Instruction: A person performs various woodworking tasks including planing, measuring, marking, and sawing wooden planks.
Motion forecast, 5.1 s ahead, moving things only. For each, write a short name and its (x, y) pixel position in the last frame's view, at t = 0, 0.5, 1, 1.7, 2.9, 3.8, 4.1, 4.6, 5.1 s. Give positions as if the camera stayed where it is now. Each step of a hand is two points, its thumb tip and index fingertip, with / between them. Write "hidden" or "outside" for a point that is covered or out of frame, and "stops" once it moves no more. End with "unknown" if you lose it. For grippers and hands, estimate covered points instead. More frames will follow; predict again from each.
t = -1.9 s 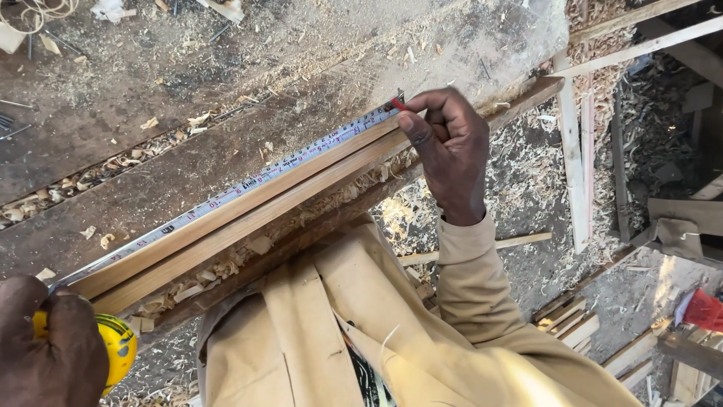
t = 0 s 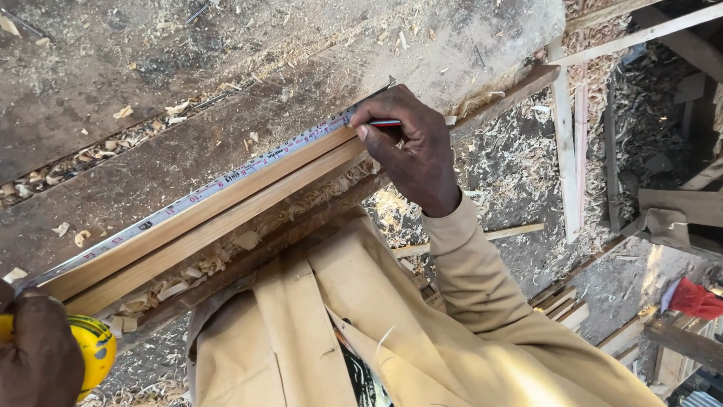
yellow tape measure: (81, 350) (78, 349) (75, 347) outside outside stops
red pencil: (383, 123) (386, 124) (388, 121) (296, 22) hidden hidden hidden hidden (453, 87)
try square with yellow blade and black handle: hidden hidden hidden outside (338, 133) (335, 116) (343, 119) (362, 114) (379, 112)
right hand: (362, 128)/(355, 125) (364, 130)/(356, 131) (367, 125)/(355, 123) (255, 21)/(248, 31) (411, 192)/(396, 171) (369, 130)/(358, 106) (405, 172)/(390, 159) (436, 160)/(438, 141) (446, 111)/(437, 81)

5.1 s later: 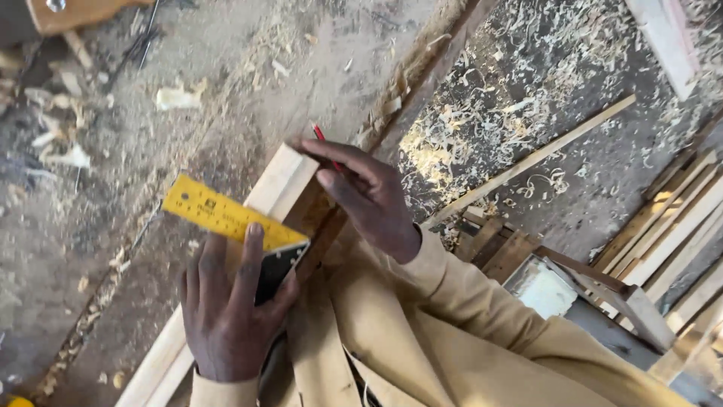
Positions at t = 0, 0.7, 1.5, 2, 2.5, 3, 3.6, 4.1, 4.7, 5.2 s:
red pencil: (323, 140) (201, 51) (323, 138) (314, 128) (313, 133) (313, 135) hidden hidden hidden (312, 117)
try square with yellow blade and black handle: (246, 224) (234, 182) (223, 185) (223, 184) (208, 197) (196, 212) (195, 222) (198, 222) (199, 217) (241, 193)
pale wooden plank: (186, 317) (186, 317) (270, 247) (264, 249) (203, 340) (200, 342) (200, 325) stops
pale wooden plank: (181, 364) (181, 364) (311, 246) (307, 250) (207, 375) (214, 369) (221, 345) stops
left hand: (294, 268)/(255, 229) (299, 258)/(255, 225) (292, 271)/(262, 235) (288, 263)/(261, 230) (284, 262)/(246, 225) (285, 260)/(242, 222) (280, 264)/(244, 229) (288, 263)/(244, 225) (283, 260)/(235, 224) (297, 260)/(254, 226)
right hand: (324, 176)/(306, 140) (236, 69)/(210, 74) (303, 179)/(308, 144) (305, 172)/(302, 132) (316, 164)/(305, 143) (317, 171)/(313, 147) (270, 219)/(236, 205) (281, 230)/(252, 211) (323, 242)/(291, 226) (336, 130)/(314, 103)

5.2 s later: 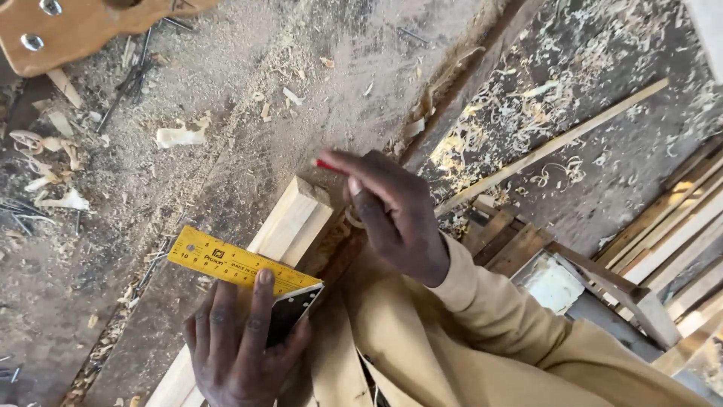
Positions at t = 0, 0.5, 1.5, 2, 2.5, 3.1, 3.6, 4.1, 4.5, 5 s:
red pencil: (329, 167) (278, 266) (282, 265) (298, 231) (159, 177) (397, 90) (424, 64) (447, 54) (460, 51) (447, 74)
try square with yellow blade and black handle: (253, 269) (245, 267) (242, 279) (233, 301) (228, 326) (339, 187) (373, 155) (397, 155) (383, 147) (384, 145)
pale wooden plank: (220, 300) (220, 300) (220, 300) (220, 300) (144, 333) (141, 291) stops
pale wooden plank: (243, 317) (243, 317) (243, 317) (243, 317) (243, 317) (239, 289) (261, 250) (299, 242) (321, 251) (321, 251)
left hand: (311, 309)/(266, 276) (304, 314)/(259, 278) (300, 314)/(252, 297) (300, 333)/(241, 317) (279, 353)/(249, 345) (350, 239)/(342, 225) (411, 184)/(398, 165) (424, 201)/(403, 167) (409, 190)/(395, 163) (413, 188)/(397, 161)
right hand: (355, 178)/(332, 156) (318, 281)/(286, 262) (323, 273)/(287, 269) (327, 240)/(295, 249) (172, 215)/(146, 182) (396, 128)/(386, 108) (416, 107)/(417, 80) (436, 98)/(445, 71) (449, 91)/(451, 65) (455, 90)/(466, 61)

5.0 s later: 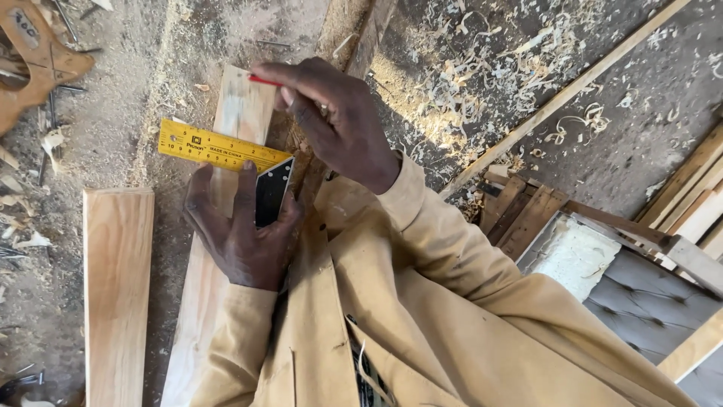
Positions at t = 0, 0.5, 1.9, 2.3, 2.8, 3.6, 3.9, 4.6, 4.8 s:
red pencil: (264, 80) (222, 116) (289, 142) (275, 93) (240, 88) (242, 101) (239, 104) hidden hidden
try square with yellow blade and black handle: (235, 154) (224, 152) (222, 164) (215, 138) (240, 148) (238, 138) (238, 138) (232, 139) (230, 142)
pale wooden plank: (212, 249) (212, 249) (175, 298) (149, 256) (160, 251) (182, 254) (184, 260) (190, 268) (193, 274)
left hand: (285, 185)/(249, 166) (281, 185)/(240, 166) (289, 197)/(209, 156) (253, 168)/(221, 149) (277, 169)/(231, 146) (272, 168)/(235, 142) (274, 170)/(236, 144) (274, 174)/(232, 146) (280, 173)/(224, 143)
right hand: (289, 90)/(268, 66) (261, 120)/(225, 108) (284, 166)/(283, 157) (280, 109)/(269, 64) (244, 99)/(233, 70) (242, 105)/(235, 92) (240, 107)/(233, 97) (284, 137)/(267, 135) (341, 147)/(306, 145)

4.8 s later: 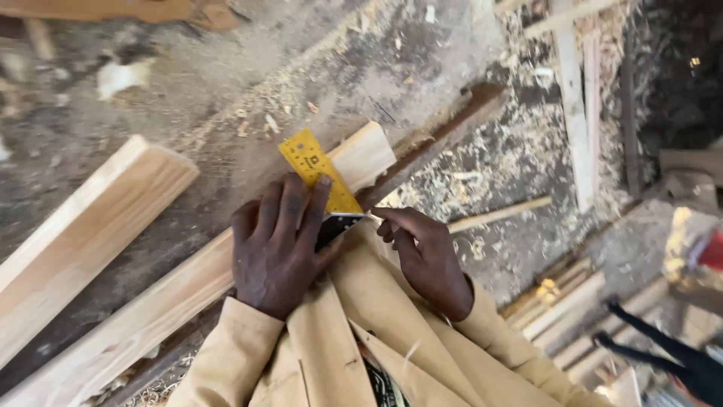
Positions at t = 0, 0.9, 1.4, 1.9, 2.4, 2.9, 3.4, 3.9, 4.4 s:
red pencil: hidden hidden hidden hidden (192, 256) (159, 214) hidden hidden hidden
try square with yellow blade and black handle: (323, 179) (299, 237) (248, 251) (166, 270) (132, 244) (138, 232) (141, 235) (176, 237) (220, 273)
pale wooden plank: (88, 243) (88, 243) (30, 326) (3, 360) (35, 353) (14, 345) outside outside (46, 401)
pale wooden plank: (198, 283) outside outside stops
left hand: (351, 227)/(322, 178) outside (99, 306)/(69, 289) (214, 310)/(126, 278) (172, 296)/(126, 257) (158, 288)/(137, 248) (168, 286)/(134, 247) (149, 309)/(69, 253) (218, 313)/(152, 307)
right hand: (402, 227)/(373, 210) (334, 288)/(324, 272) (289, 298)/(280, 275) (211, 297)/(224, 295) (178, 256)/(174, 220) (160, 229)/(156, 199) (198, 256)/(147, 235) (218, 278)/(226, 266) (276, 293)/(275, 277)

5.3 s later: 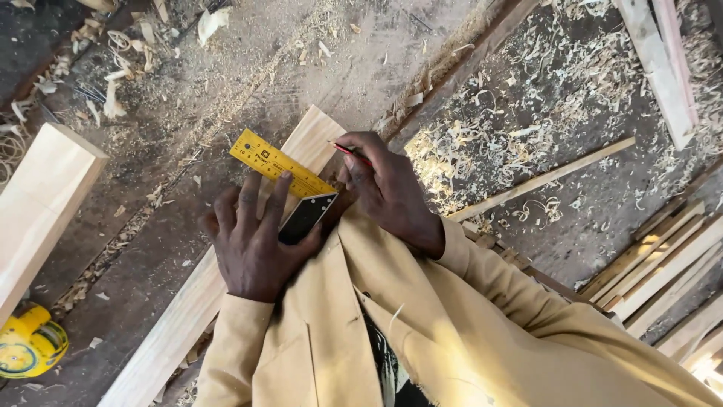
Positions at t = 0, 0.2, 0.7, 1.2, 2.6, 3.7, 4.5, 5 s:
red pencil: (350, 153) (330, 154) hidden hidden hidden (93, 268) (217, 224) (247, 136)
try square with yellow blade and black handle: (289, 172) (288, 172) (291, 173) (324, 142) (278, 151) (247, 131) stops
pale wooden plank: (203, 283) (200, 294) (200, 294) (199, 319) outside stops
pale wooden plank: hidden hidden hidden outside outside outside (147, 345) (129, 355)
left hand: (321, 213)/(284, 172) (320, 216)/(283, 174) (319, 223)/(281, 181) (278, 259)/(238, 228) outside outside outside unknown
right hand: (349, 159)/(339, 141) (336, 160)/(319, 143) (360, 201)/(343, 199) (349, 183)/(346, 180) (294, 205)/(299, 203) (128, 334)/(82, 275) (250, 255)/(220, 247) (244, 192)/(234, 162)

